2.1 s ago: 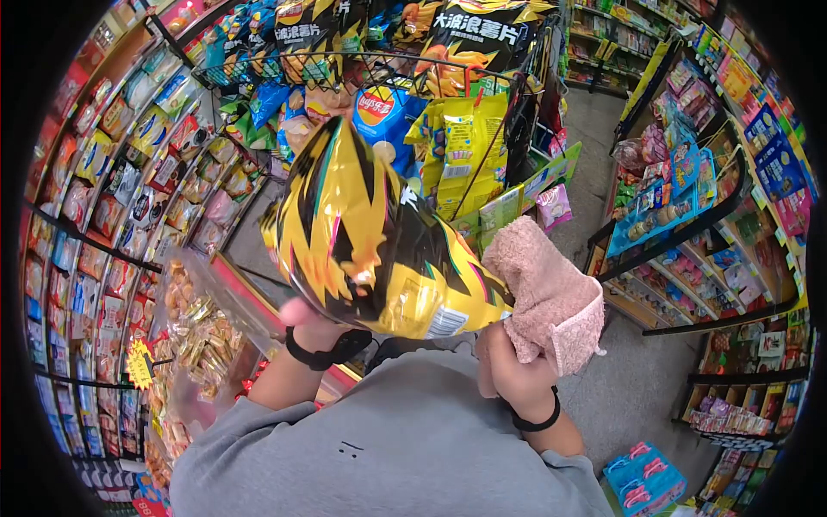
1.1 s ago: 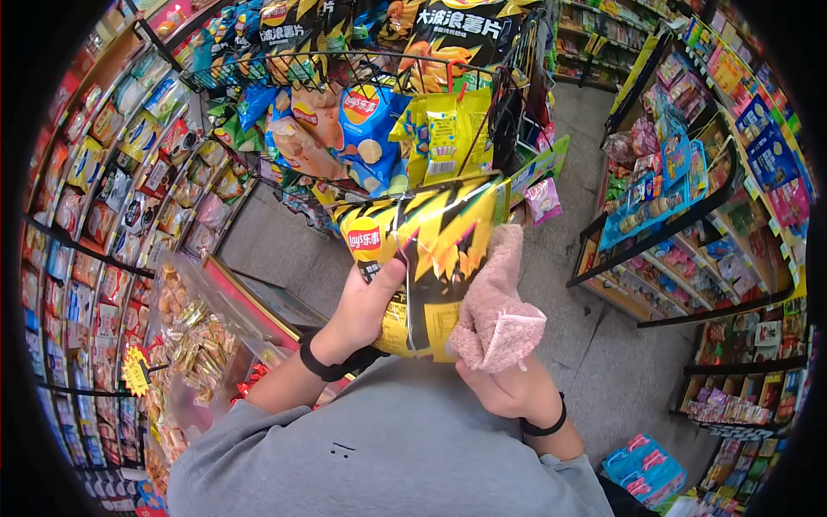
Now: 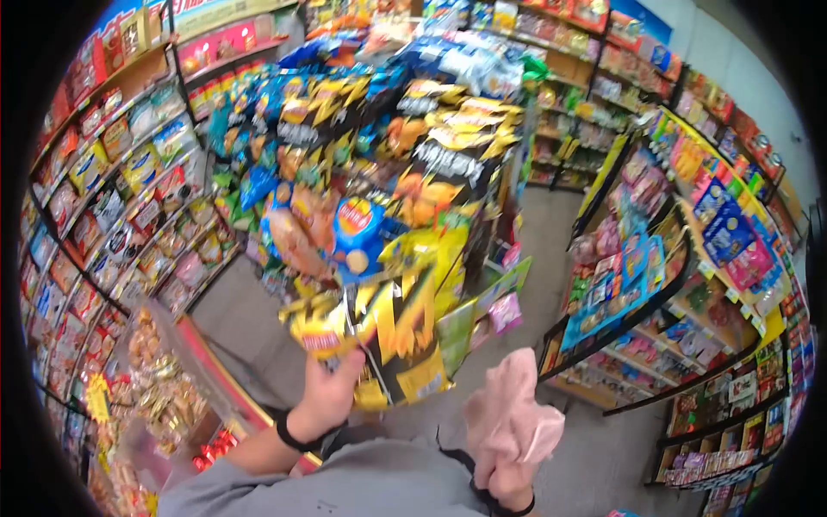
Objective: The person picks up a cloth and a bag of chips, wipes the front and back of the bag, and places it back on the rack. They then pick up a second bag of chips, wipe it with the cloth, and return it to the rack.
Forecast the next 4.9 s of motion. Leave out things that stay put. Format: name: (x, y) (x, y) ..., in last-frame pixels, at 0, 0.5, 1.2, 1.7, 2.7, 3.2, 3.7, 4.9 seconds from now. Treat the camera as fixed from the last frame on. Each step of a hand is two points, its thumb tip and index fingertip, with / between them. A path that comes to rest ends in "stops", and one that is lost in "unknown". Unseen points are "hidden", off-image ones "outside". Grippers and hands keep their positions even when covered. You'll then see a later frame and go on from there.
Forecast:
black and yellow Lay's chip bag: (375, 339) (442, 391) (388, 362) (361, 301) (409, 322) (489, 339) (520, 351) (502, 354)
pink cloth: (513, 416) (506, 395) (486, 402) (466, 410) (432, 417) (570, 375) (590, 400) (543, 407)
left hand: (357, 355)/(352, 322) (422, 401)/(421, 341) (371, 393)/(389, 354) (349, 352)/(367, 338) (370, 335)/(394, 321) (469, 329)/(467, 316) (519, 331)/(514, 330) (502, 367)/(492, 347)
right hand: (495, 444)/(488, 402) (477, 432)/(461, 395) (446, 451)/(446, 412) (438, 469)/(437, 450) (478, 478)/(477, 470) (560, 390)/(551, 384) (600, 392)/(592, 373) (531, 426)/(525, 407)

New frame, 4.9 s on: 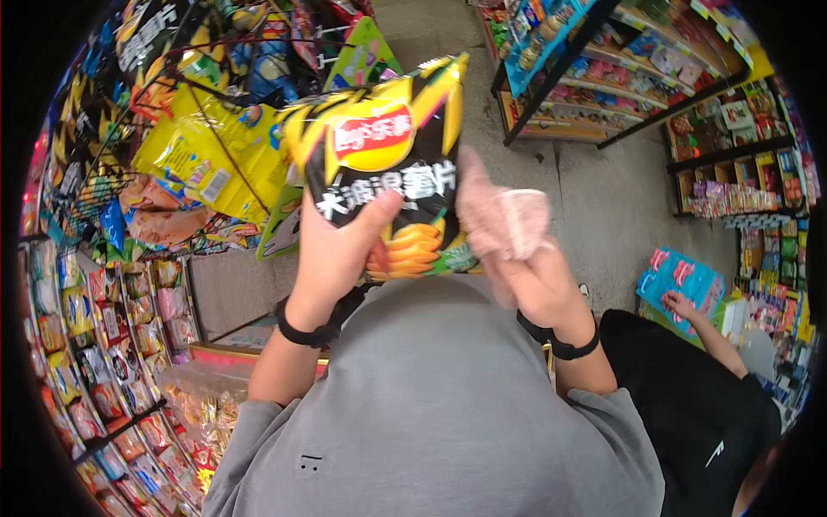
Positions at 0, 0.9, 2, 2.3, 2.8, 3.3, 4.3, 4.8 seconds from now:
black and yellow Lay's chip bag: (385, 174) (335, 185) (349, 232) (321, 219) (363, 226) (390, 234) (370, 214) (339, 239)
pink cloth: (501, 217) (447, 224) (433, 201) (421, 234) (454, 211) (484, 146) (483, 229) (479, 238)
left hand: (391, 198)/(368, 172) (321, 186)/(304, 143) (288, 231)/(329, 162) (253, 193)/(315, 134) (309, 192)/(357, 137) (353, 195)/(359, 150) (370, 227)/(339, 172) (348, 285)/(291, 197)
right hand: (497, 256)/(473, 230) (454, 297)/(415, 258) (434, 263)/(390, 228) (417, 308)/(378, 288) (440, 295)/(402, 267) (494, 179)/(474, 126) (469, 289)/(439, 248) (457, 285)/(422, 250)

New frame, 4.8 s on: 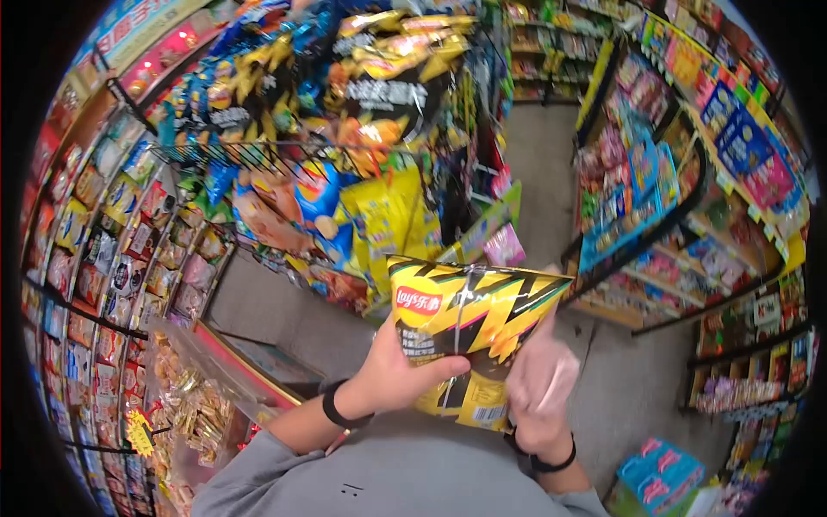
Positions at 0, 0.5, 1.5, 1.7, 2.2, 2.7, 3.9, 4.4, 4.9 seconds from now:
black and yellow Lay's chip bag: (468, 339) (412, 285) (278, 7) (310, 80) (306, 102) (292, 100) (302, 98) stops
black and yellow Lay's chip bag: (362, 47) (362, 47) (362, 47) (362, 47) (351, 43) (339, 33) (623, 277) (433, 307) (416, 300)
pink cloth: (543, 372) (560, 367) outside outside (384, 39) (367, 29) hidden (464, 375) (530, 404)
left hand: (466, 367)/(450, 298) (423, 376)/(383, 282) (255, 22)/outside (294, 91)/(270, 35) (274, 118)/(269, 57) (257, 114)/(249, 71) (224, 132)/(230, 85) (374, 355)/(403, 261) (367, 341)/(406, 298)
right hand: (515, 396)/(509, 367) (517, 387)/(531, 334) outside outside (361, 16)/(369, 6) (328, 10)/outside (757, 320)/(769, 286) (487, 331)/(530, 272) (537, 396)/(537, 387)

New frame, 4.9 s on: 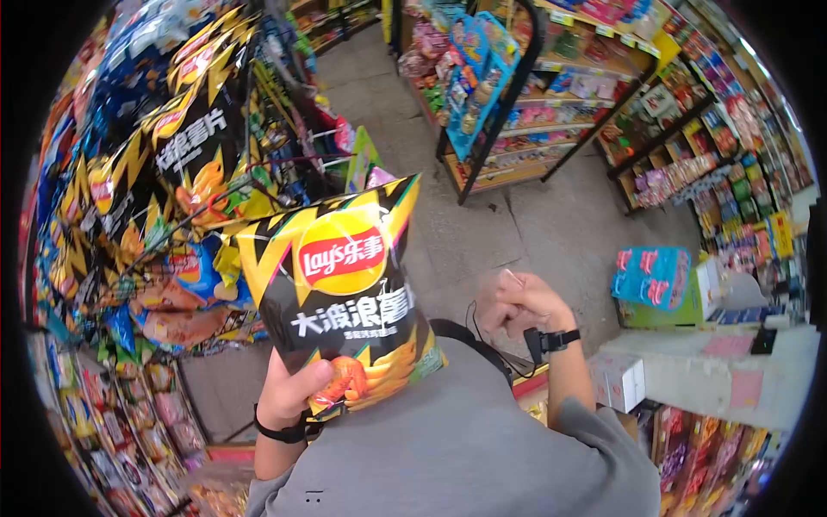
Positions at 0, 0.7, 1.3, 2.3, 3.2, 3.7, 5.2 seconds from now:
black and yellow Lay's chip bag: (342, 297) (351, 272) (220, 234) (220, 275) (310, 349) (320, 353) (354, 327)
pink cloth: (501, 304) (425, 349) (322, 351) (341, 366) (337, 304) (319, 353) hidden
left hand: (334, 374)/(333, 308) (365, 404)/(361, 330) (223, 350)/(228, 307) (230, 380)/(210, 324) (292, 383)/(308, 332) (280, 400)/(262, 288) (306, 440)/(219, 306)
right hand: (502, 294)/(496, 287) (360, 415)/(343, 365) (305, 457)/(278, 399) (325, 459)/(296, 393) (302, 397)/(330, 281) (326, 461)/(277, 385) (350, 408)/(349, 315)

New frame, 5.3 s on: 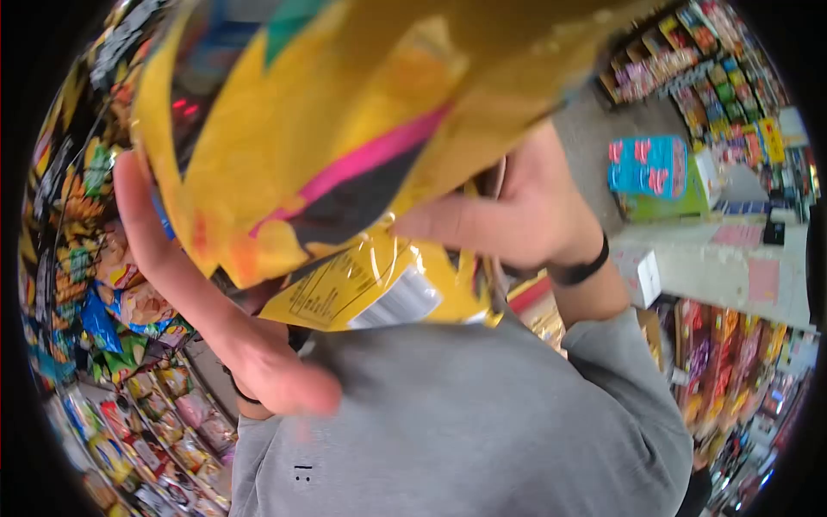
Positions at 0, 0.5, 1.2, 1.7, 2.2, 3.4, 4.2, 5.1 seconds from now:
black and yellow Lay's chip bag: (349, 155) (417, 120) (441, 88) (459, 68) (470, 96) (450, 76) (442, 86) (437, 94)
pink cloth: hidden (553, 122) (512, 85) (505, 127) (518, 48) (569, 92) (569, 81) (582, 91)
left hand: (311, 416)/(160, 196) (433, 190)/(412, 156) (470, 98)/(432, 62) (476, 77)/(434, 48) (497, 107)/(456, 68) (416, 40)/(442, 49) (421, 60)/(439, 64) unknown
right hand: (391, 248)/(379, 93) (572, 108)/(563, 60) (502, 107)/(488, 86) (496, 171)/(481, 142) (515, 84)/(500, 66) (608, 96)/(601, 76) (616, 81)/(608, 59) (617, 80)/(607, 63)

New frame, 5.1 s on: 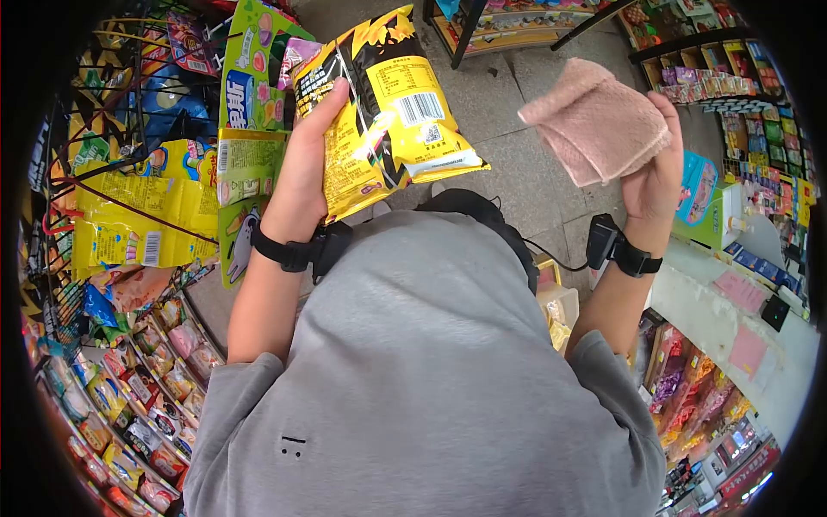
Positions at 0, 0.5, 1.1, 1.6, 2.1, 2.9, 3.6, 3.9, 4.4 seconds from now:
black and yellow Lay's chip bag: (379, 117) (378, 120) (380, 129) (385, 135) (393, 134) (391, 145) (403, 145) (408, 132) (376, 108)
pink cloth: (594, 123) (557, 171) (544, 166) (533, 151) (524, 142) (538, 153) (570, 186) (488, 128) (463, 88)
right hand: (649, 125)/(643, 94) (609, 161)/(603, 138) (578, 161)/(581, 148) (556, 145)/(544, 144) (547, 150)/(546, 129) (567, 160)/(561, 135) (596, 180)/(601, 182) (503, 132)/(514, 118) (428, 172)/(404, 121)

